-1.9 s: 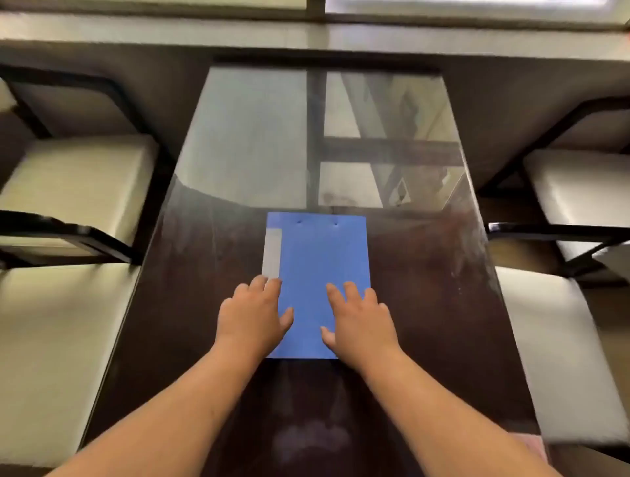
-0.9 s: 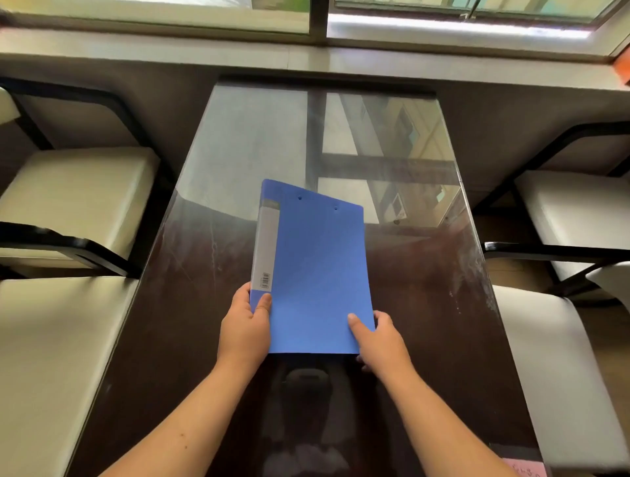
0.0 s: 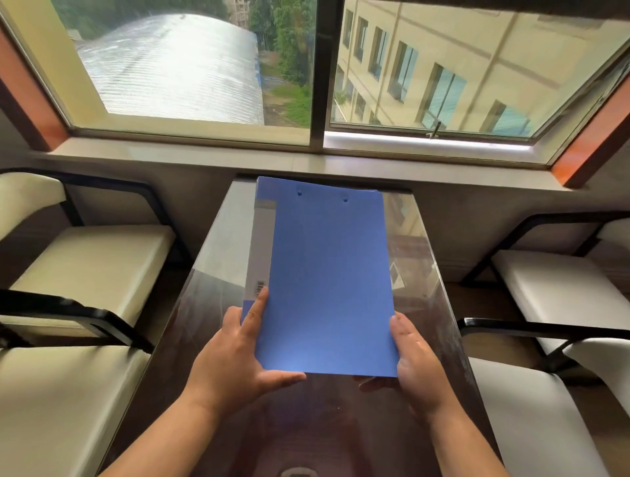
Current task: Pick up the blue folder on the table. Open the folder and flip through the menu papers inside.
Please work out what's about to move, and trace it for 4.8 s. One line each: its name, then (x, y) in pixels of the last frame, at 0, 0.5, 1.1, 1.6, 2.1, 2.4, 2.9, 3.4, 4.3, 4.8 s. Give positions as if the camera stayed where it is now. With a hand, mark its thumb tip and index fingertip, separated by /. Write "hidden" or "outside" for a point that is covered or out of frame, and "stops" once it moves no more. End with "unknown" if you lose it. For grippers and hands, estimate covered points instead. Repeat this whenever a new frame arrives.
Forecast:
blue folder: (320, 277) (275, 270) (270, 255) (261, 250) (271, 244) (280, 251) (269, 248) (271, 245) (273, 203) (284, 204)
clipped menu papers: hidden (334, 270) (349, 262) (340, 256) (350, 246) (341, 248) (329, 246) (327, 239) (329, 200) (332, 200)
left hand: (304, 379)/(265, 285) (242, 324)/(235, 337) (244, 332)/(239, 381) (354, 338)/(321, 298) (289, 298)/(295, 299) (215, 289)/(214, 301) (359, 335)/(329, 297) (370, 341)/(314, 277) (386, 302)/(320, 247) (332, 278)/(325, 272)
right hand: (389, 318)/(366, 314) (382, 322)/(377, 310) (396, 326)/(388, 313) (386, 320)/(375, 306) (404, 311)/(388, 303) (406, 310)/(390, 302) (393, 307)/(376, 298) (394, 300)/(375, 288) (404, 268)/(377, 257) (405, 268)/(379, 263)

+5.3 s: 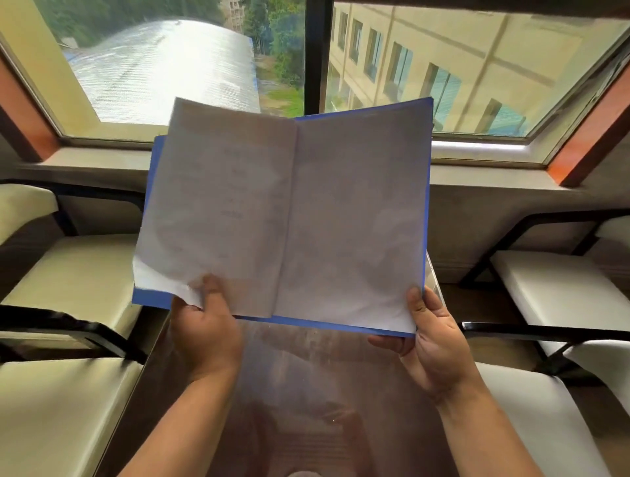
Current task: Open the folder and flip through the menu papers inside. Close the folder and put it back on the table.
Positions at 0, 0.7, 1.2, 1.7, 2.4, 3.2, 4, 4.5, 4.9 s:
blue folder: (283, 221) (259, 216) (275, 215) (295, 215) (288, 224) (269, 221) (342, 241) (335, 225) (333, 268)
clipped menu papers: (290, 218) (274, 214) (288, 213) (300, 210) (299, 217) (293, 217) hidden hidden hidden
left hand: (203, 276)/(208, 283) (385, 325)/(334, 261) (315, 306)/(327, 296) (212, 287)/(221, 305) (203, 282)/(213, 289) (198, 288)/(214, 285) (282, 302)/(247, 262) (271, 295)/(256, 284) (273, 346)/(268, 327)
right hand: (412, 291)/(394, 276) (394, 285)/(370, 270) (413, 293)/(391, 276) (433, 292)/(412, 273) (431, 294)/(411, 275) (426, 290)/(406, 273) (404, 303)/(388, 275) (402, 296)/(390, 276) (391, 333)/(385, 318)

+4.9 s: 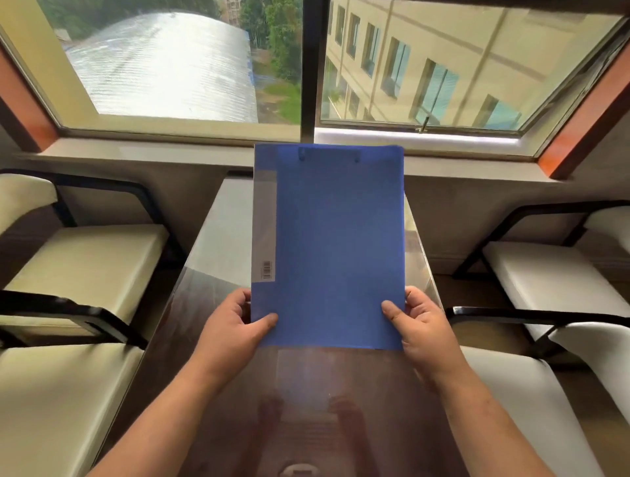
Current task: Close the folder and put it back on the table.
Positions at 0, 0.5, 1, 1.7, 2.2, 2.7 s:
blue folder: (329, 246) (326, 423) outside outside outside outside
left hand: (273, 318)/(268, 301) outside outside outside outside outside
right hand: (383, 305)/(377, 292) outside outside outside outside outside

